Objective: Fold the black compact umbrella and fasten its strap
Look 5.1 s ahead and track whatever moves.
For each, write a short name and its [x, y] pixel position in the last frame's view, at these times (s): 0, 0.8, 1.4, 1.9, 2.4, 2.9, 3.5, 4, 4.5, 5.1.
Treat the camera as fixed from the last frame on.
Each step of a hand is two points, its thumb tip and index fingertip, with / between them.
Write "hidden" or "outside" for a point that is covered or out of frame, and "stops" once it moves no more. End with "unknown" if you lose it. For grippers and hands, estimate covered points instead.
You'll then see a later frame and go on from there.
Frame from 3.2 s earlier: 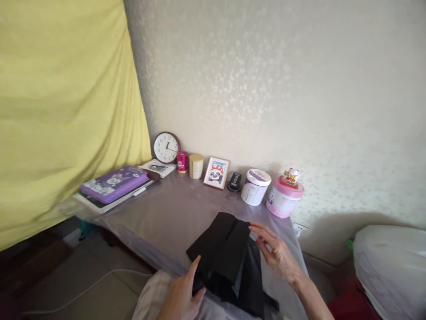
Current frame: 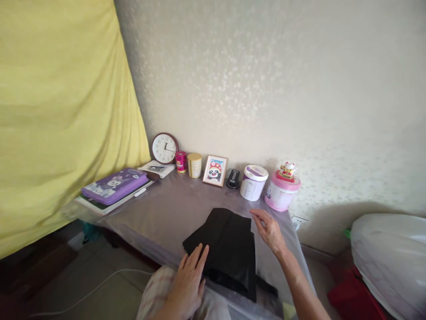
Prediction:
black compact umbrella: [224, 251] [223, 250] [218, 247] [218, 248] [218, 247] [220, 249] [219, 251] [221, 247] [220, 246] [217, 246]
right hand: [255, 216]/[249, 212] [233, 226]/[225, 225] [207, 220]/[203, 219] [205, 220]/[201, 220] [207, 239]/[203, 239] [218, 209]/[216, 208] [211, 212]/[210, 213] [206, 233]/[200, 235] [258, 259]/[241, 247] [227, 226]/[220, 223]

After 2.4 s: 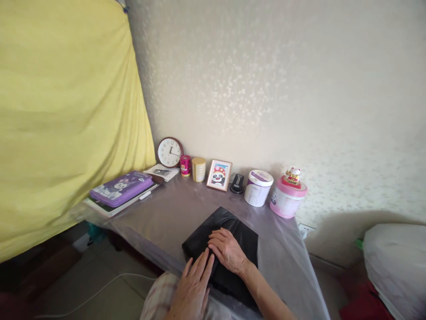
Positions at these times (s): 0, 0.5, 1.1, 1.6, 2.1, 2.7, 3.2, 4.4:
left hand: [199, 286]/[214, 256] [198, 286]/[214, 256] [199, 283]/[213, 255] [199, 283]/[212, 256] [200, 281]/[211, 255] [199, 279]/[209, 252] [201, 279]/[206, 259] [197, 280]/[213, 255]
right hand: [211, 245]/[207, 244] [222, 214]/[220, 213] [215, 217]/[214, 218] [210, 238]/[204, 240] [263, 268]/[246, 255] [232, 232]/[224, 229] [207, 222]/[203, 221] [206, 228]/[203, 230]

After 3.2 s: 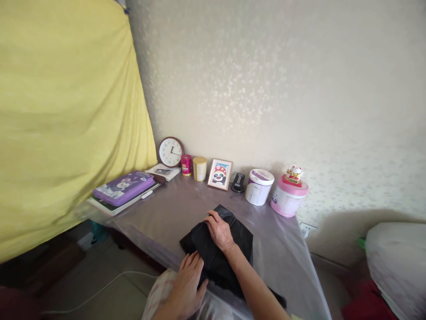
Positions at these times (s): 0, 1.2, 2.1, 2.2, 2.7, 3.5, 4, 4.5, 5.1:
left hand: [202, 276]/[206, 257] [198, 277]/[213, 253] [198, 277]/[212, 252] [198, 277]/[213, 253] [198, 277]/[211, 252] [199, 275]/[206, 248] [200, 280]/[208, 254] [203, 282]/[205, 256] [202, 283]/[213, 257]
right hand: [208, 221]/[203, 220] [207, 226]/[203, 228] [213, 224]/[211, 224] [217, 216]/[215, 216] [226, 217]/[221, 215] [246, 251]/[232, 246] [218, 228]/[210, 225] [210, 224]/[206, 223] [214, 233]/[209, 224]

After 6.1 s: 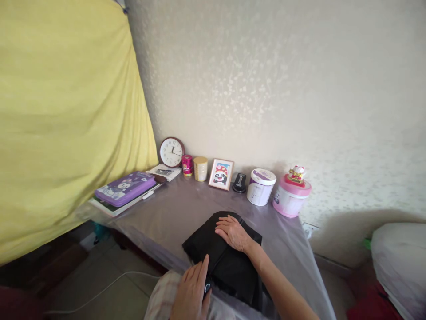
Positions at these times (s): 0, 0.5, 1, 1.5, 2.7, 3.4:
right hand: [217, 230]/[215, 231] [219, 220]/[218, 223] [225, 211]/[223, 214] [264, 242]/[253, 237] [222, 223]/[216, 220] [212, 224]/[207, 223]

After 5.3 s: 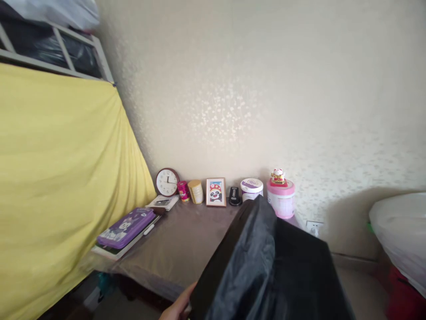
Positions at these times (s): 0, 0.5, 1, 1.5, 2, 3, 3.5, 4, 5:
black compact umbrella: [263, 267] [232, 269] [231, 267] [229, 269] [228, 273] [228, 272] [228, 272] [230, 274] [227, 271]
left hand: [205, 303]/[203, 281] [206, 308]/[208, 293] [211, 307]/[212, 296] [208, 304]/[209, 288] [205, 304]/[204, 285] [205, 311]/[210, 271] [203, 317]/[211, 274] [204, 316]/[207, 275] [206, 310]/[205, 274]

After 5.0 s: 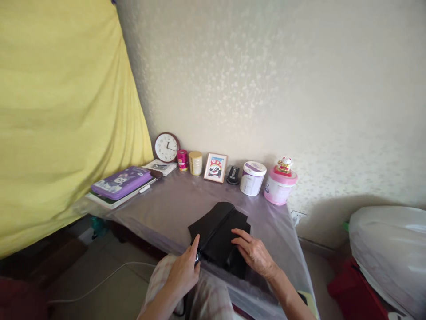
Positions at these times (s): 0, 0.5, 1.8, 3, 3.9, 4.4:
right hand: [240, 244]/[231, 243] [208, 212]/[204, 211] [219, 204]/[217, 203] [244, 243]/[234, 242] [205, 213]/[202, 213] [204, 213]/[201, 213]

